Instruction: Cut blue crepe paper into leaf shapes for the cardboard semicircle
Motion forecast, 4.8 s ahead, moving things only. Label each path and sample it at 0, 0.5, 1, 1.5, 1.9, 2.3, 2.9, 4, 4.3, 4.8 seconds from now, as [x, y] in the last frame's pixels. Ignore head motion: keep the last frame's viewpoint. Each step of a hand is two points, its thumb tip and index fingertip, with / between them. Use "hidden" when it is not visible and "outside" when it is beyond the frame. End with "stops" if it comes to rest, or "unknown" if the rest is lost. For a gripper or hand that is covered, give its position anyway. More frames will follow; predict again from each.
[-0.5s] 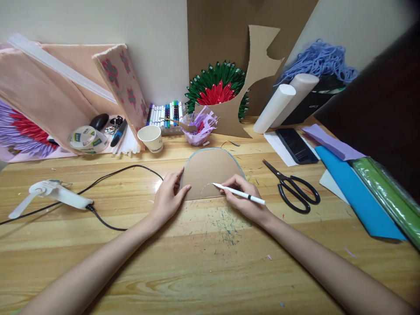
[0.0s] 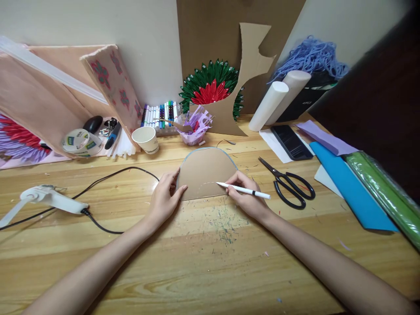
white marker pen: [243, 190] [251, 187] [255, 185] [268, 170] [241, 165] [246, 166] [251, 164] [264, 170] [262, 169] [267, 173]
left hand: [185, 185]/[182, 167] [185, 185]/[182, 167] [185, 185]/[182, 168] [182, 183]/[180, 167] [176, 181]/[178, 167] [176, 181]/[179, 167] [179, 182]/[181, 169] [182, 183]/[186, 170] [189, 189]/[186, 169] [187, 186]/[183, 170]
right hand: [227, 187]/[229, 188] [232, 185]/[237, 188] [236, 186]/[244, 192] [253, 157]/[248, 155] [236, 174]/[238, 165] [238, 171]/[241, 165] [241, 168]/[246, 165] [240, 167]/[249, 177] [239, 167]/[248, 177] [240, 168]/[244, 170]

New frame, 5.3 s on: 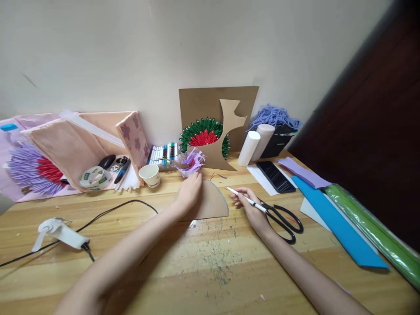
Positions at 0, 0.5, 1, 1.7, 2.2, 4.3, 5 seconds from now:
white marker pen: [248, 200] [244, 197] [252, 198] [232, 174] [228, 167] stops
blue crepe paper sheet: [339, 225] [339, 225] [339, 225] [332, 210] [364, 227] [235, 196] [223, 195]
left hand: [198, 182]/[202, 181] [211, 185]/[213, 187] [226, 194]/[232, 200] [220, 176]/[216, 179] [249, 184]/[247, 178] [219, 165]/[217, 172] [190, 165]/[186, 170]
right hand: [238, 192]/[235, 191] [240, 195]/[233, 192] [251, 193]/[245, 198] [337, 220]/[345, 212] [371, 222]/[361, 225] [265, 203]/[247, 200] [273, 203]/[263, 197]

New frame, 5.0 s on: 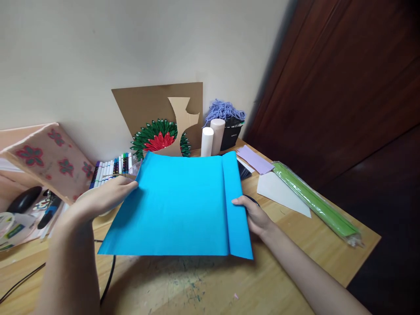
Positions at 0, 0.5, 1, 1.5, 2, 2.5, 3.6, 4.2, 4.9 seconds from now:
blue crepe paper sheet: [184, 206] [188, 208] [196, 212] [200, 209] [206, 216] [201, 215] [195, 214] [192, 229] [193, 229]
right hand: [231, 200]/[223, 195] [225, 198]/[221, 193] [225, 197]/[221, 195] [226, 197]/[225, 188] [238, 188]/[229, 185] [225, 197]/[226, 191] [219, 196]/[218, 183] [225, 196]/[225, 191] [209, 219]/[206, 206]

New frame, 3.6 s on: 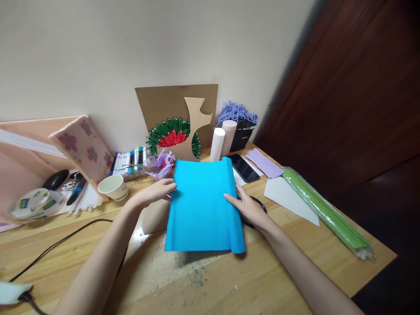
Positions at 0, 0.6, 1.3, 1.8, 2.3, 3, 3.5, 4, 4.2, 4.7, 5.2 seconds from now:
blue crepe paper sheet: [204, 206] [200, 215] [201, 215] [214, 212] [214, 211] [215, 211] [215, 210] [216, 209] [217, 211] [208, 206] [207, 204]
left hand: [179, 188]/[178, 191] [174, 204]/[168, 207] [180, 207]/[177, 185] [207, 194]/[201, 180] [210, 213]/[210, 198] [216, 218]/[217, 198] [216, 218]/[217, 197] [213, 209]/[198, 186] [211, 203]/[206, 196] [197, 196]/[193, 196] [195, 195]/[191, 197]
right hand: [227, 193]/[226, 182] [232, 195]/[233, 190] [215, 214]/[213, 202] [221, 208]/[219, 196] [223, 207]/[223, 195] [223, 206]/[224, 194] [222, 207]/[223, 195] [222, 207]/[224, 195] [225, 205]/[227, 194] [218, 204]/[216, 193] [219, 205]/[224, 186]

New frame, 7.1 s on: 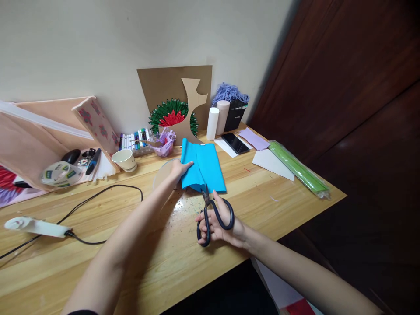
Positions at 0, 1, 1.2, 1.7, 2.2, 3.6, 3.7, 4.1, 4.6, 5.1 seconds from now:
black scissors: [212, 214] [207, 216] [206, 212] [209, 210] [208, 210] [209, 199] [209, 196] [209, 196] [207, 186] [206, 182]
left hand: [194, 162]/[188, 163] [194, 189]/[193, 185] [193, 188]/[193, 185] [194, 188]/[194, 182] [192, 187]/[192, 182] [194, 187]/[196, 184] stops
right hand: [219, 190]/[198, 218] [209, 194]/[195, 219] [209, 191]/[195, 216] [215, 190]/[198, 216] [212, 190]/[201, 216] [211, 179]/[203, 201] [212, 177]/[202, 198] [214, 175]/[202, 199] [212, 166]/[201, 187] [208, 166]/[199, 186]

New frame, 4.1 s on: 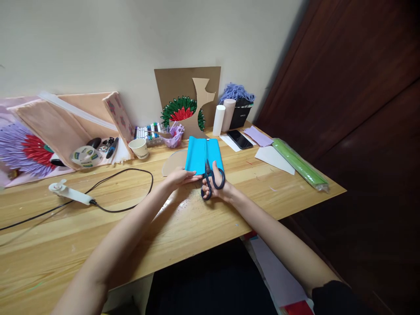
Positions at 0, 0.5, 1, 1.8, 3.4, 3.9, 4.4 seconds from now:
black scissors: [211, 179] [210, 171] [209, 169] [208, 162] [204, 151] [202, 147] [200, 146]
left hand: [196, 173]/[197, 171] [198, 173]/[198, 172] [198, 172]/[199, 172] [196, 172]/[197, 171] [187, 171]/[188, 171] [185, 173]/[186, 172] unknown
right hand: [217, 162]/[204, 181] [216, 155]/[205, 172] [211, 154]/[203, 172] [211, 147]/[205, 164] [204, 137]/[202, 153] [202, 133]/[199, 149] [194, 132]/[198, 145]

